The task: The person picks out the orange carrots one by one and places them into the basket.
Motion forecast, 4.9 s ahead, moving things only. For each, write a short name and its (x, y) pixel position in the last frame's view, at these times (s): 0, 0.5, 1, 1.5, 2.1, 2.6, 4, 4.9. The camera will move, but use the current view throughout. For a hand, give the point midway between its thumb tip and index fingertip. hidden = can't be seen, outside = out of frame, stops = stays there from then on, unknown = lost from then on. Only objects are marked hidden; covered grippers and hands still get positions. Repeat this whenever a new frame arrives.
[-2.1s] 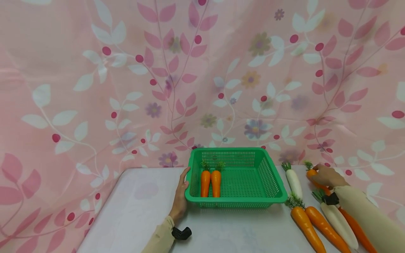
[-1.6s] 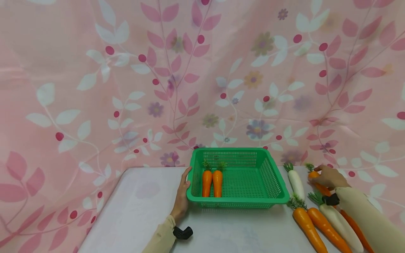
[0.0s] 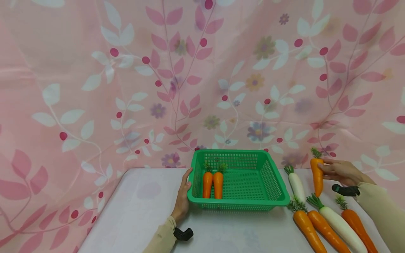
orange carrot: (318, 175) (309, 174) (297, 171) (286, 168) (274, 169) (263, 170) (240, 179) (234, 184)
right hand: (317, 164) (310, 164) (298, 160) (287, 157) (273, 157) (264, 157) (241, 167) (235, 175)

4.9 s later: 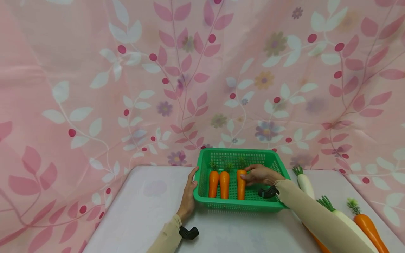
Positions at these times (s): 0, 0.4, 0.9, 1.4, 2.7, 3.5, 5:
right hand: (242, 175) (242, 177) (241, 177) (239, 177) (238, 179) (240, 179) (297, 171)

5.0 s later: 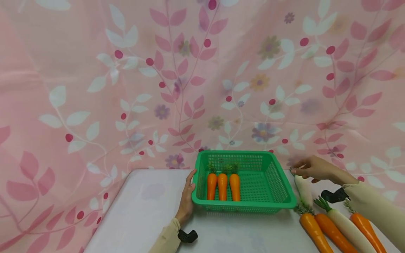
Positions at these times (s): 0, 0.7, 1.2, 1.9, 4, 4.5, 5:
orange carrot: (333, 233) (333, 233) (333, 233) (338, 235) (325, 207) (309, 191) (294, 175)
right hand: (293, 171) (309, 201) (311, 213) (319, 219) (321, 189) unknown

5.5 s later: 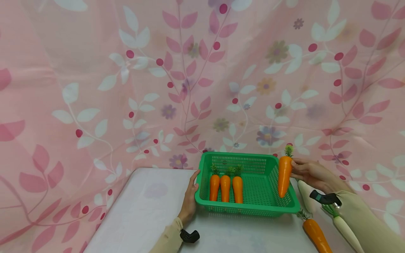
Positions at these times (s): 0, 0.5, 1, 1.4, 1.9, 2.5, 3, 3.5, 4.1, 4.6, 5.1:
orange carrot: (284, 175) (270, 174) (258, 178) (253, 180) (249, 182) (247, 184) (246, 188) stops
right hand: (289, 162) (276, 160) (262, 164) (256, 165) (252, 167) (251, 171) (250, 177) (248, 180) (247, 181) stops

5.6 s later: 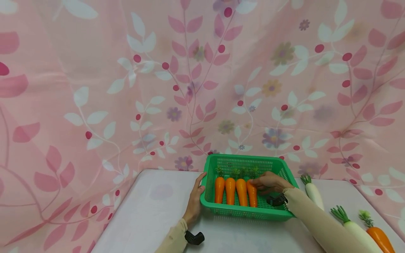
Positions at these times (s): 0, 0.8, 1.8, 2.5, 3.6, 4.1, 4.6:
right hand: (250, 184) (264, 177) (301, 190) (319, 227) (318, 229) unknown

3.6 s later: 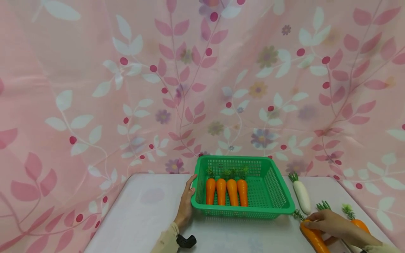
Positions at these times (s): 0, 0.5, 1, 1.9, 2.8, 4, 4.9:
orange carrot: (315, 238) hidden hidden (303, 210) (287, 189) (264, 181) (254, 185)

